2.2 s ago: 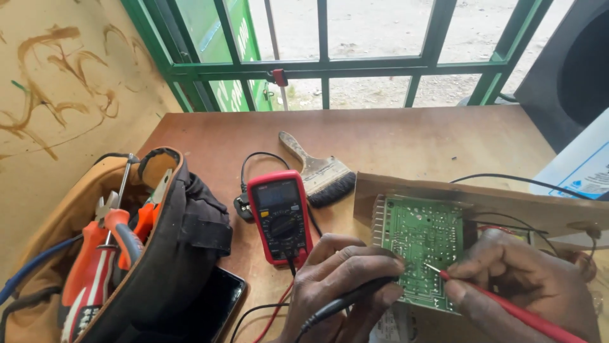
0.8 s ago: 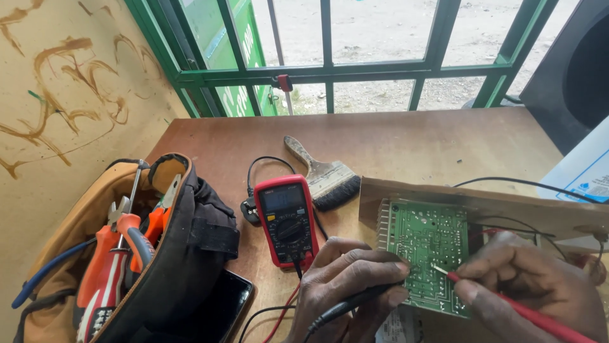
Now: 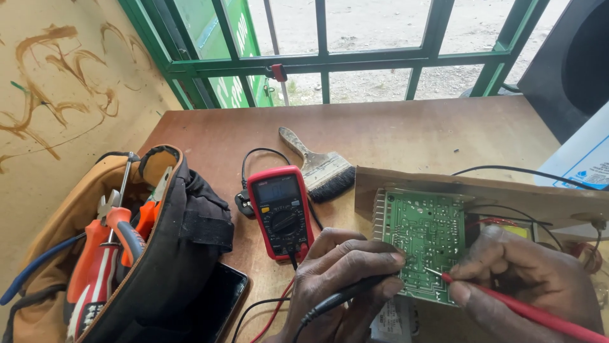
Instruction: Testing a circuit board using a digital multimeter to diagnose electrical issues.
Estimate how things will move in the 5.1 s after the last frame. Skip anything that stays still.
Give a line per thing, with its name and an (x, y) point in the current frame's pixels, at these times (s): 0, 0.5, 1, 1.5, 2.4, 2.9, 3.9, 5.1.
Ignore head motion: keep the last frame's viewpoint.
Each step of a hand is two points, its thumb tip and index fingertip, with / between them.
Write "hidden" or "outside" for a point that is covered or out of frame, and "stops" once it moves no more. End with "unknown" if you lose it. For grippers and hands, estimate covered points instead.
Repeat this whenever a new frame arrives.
red multimeter probe: (519, 307) (512, 306) (534, 290) (523, 293) (523, 261) (531, 277) stops
black multimeter probe: (348, 293) (348, 295) (348, 279) (355, 274) (364, 281) (364, 277) (357, 262) (360, 260)
left hand: (399, 279)/(401, 266) (400, 279)/(403, 267) (390, 267)/(387, 247) (399, 259)/(409, 232) (410, 266)/(416, 243) (406, 256)/(411, 239) (401, 252)/(410, 231) (406, 247)/(414, 230)
right hand: (448, 283)/(452, 282) (446, 282)/(450, 281) (468, 255)/(470, 257) (460, 258)/(460, 260) (475, 246)/(471, 224) (500, 254)/(487, 250) (490, 252)/(472, 247) (487, 249)/(472, 251)

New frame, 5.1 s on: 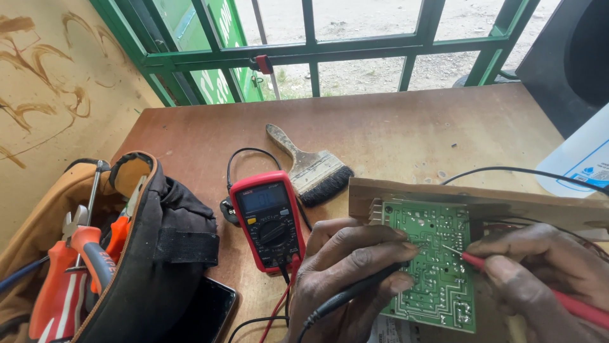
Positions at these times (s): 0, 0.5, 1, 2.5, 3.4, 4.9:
red multimeter probe: (542, 290) (546, 302) (536, 296) (528, 312) (514, 304) (523, 315)
black multimeter probe: (356, 289) (356, 291) (353, 289) (338, 338) (341, 325) (337, 325)
left hand: (408, 275)/(416, 250) (408, 277)/(416, 251) (408, 277)/(414, 252) (391, 327)/(396, 291) (391, 311)/(397, 285) (388, 316)/(400, 293)
right hand: (491, 257)/(475, 258) (494, 268)/(471, 267) (487, 266)/(468, 264) (469, 288)/(471, 277) (473, 289)/(475, 279) (468, 296)/(472, 291)

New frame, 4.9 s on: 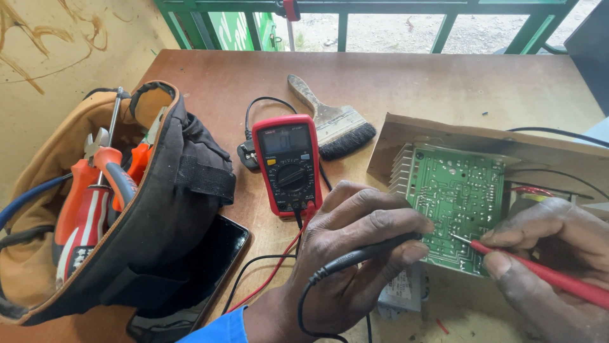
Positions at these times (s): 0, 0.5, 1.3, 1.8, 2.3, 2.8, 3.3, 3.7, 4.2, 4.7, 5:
red multimeter probe: (544, 272) (545, 274) (549, 280) (559, 276) (549, 280) (555, 289) (550, 281) (544, 276) (536, 277) (534, 279) (510, 267)
left hand: (420, 246)/(431, 230) (421, 247)/(430, 231) (427, 248)/(433, 229) (431, 261)/(432, 236) (432, 260)/(435, 241) (423, 249)/(429, 226) (431, 252)/(431, 228) (433, 248)/(434, 227) (432, 249)/(430, 228) (434, 249)/(433, 229) (434, 243)/(436, 229)
right hand: (488, 253)/(493, 248) (492, 253)/(492, 249) (488, 253)/(486, 247) (488, 244)/(485, 232) (476, 247)/(472, 240) (487, 259)/(484, 249) (480, 250)/(481, 246) (476, 248)/(476, 239) (477, 256)/(476, 245) (473, 257)/(475, 248) (474, 256)/(469, 247)

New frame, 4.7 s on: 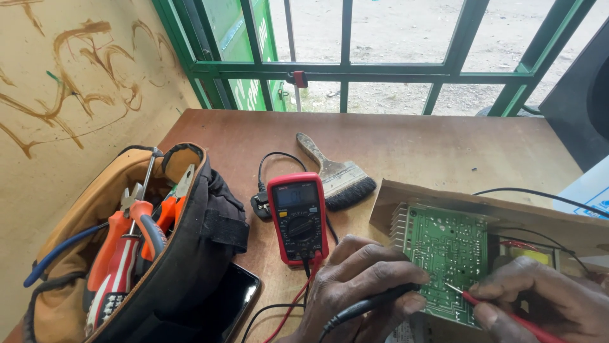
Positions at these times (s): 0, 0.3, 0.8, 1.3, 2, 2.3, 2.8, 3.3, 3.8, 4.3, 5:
red multimeter probe: (528, 326) (505, 314) (538, 326) (532, 321) (535, 332) (537, 328) (531, 322) (523, 328) (534, 328) stops
left hand: (425, 293)/(425, 276) (425, 288)/(427, 275) (423, 300)/(425, 285) (420, 298)/(426, 274) (420, 292)/(426, 278) (420, 293)/(426, 278) (423, 294)/(425, 279) (424, 292)/(426, 277) (427, 298)/(426, 287) (428, 298)/(427, 289) (422, 297)/(427, 278)
right hand: (470, 304)/(472, 295) (471, 303)/(466, 294) (480, 301)/(473, 296) (481, 294)/(477, 290) (480, 308)/(475, 298) (483, 304)/(477, 296) (479, 298)/(476, 288) (474, 304)/(473, 301) (478, 305)/(477, 296) (474, 303)/(472, 293) (470, 296)/(469, 287)

